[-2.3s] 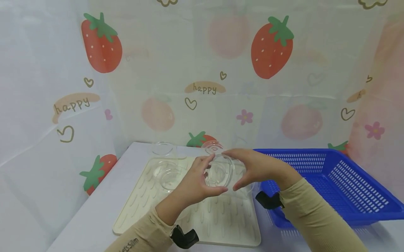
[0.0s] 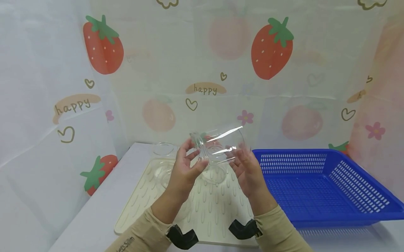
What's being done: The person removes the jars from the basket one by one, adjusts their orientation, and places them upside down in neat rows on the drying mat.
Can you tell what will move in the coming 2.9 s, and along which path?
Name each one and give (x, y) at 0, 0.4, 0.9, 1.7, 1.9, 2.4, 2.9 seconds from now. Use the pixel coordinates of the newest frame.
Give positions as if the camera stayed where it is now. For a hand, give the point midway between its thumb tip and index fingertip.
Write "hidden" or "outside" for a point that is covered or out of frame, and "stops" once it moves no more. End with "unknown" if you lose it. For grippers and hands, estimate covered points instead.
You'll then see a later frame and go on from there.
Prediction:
clear glass jar: (220, 146) (223, 146) (229, 146) (244, 146) (240, 153) (227, 175) (220, 190)
left hand: (197, 147) (200, 149) (206, 152) (189, 149) (183, 149) (172, 150) unknown
right hand: (233, 143) (234, 142) (241, 139) (240, 147) (236, 152) (227, 165) (222, 173)

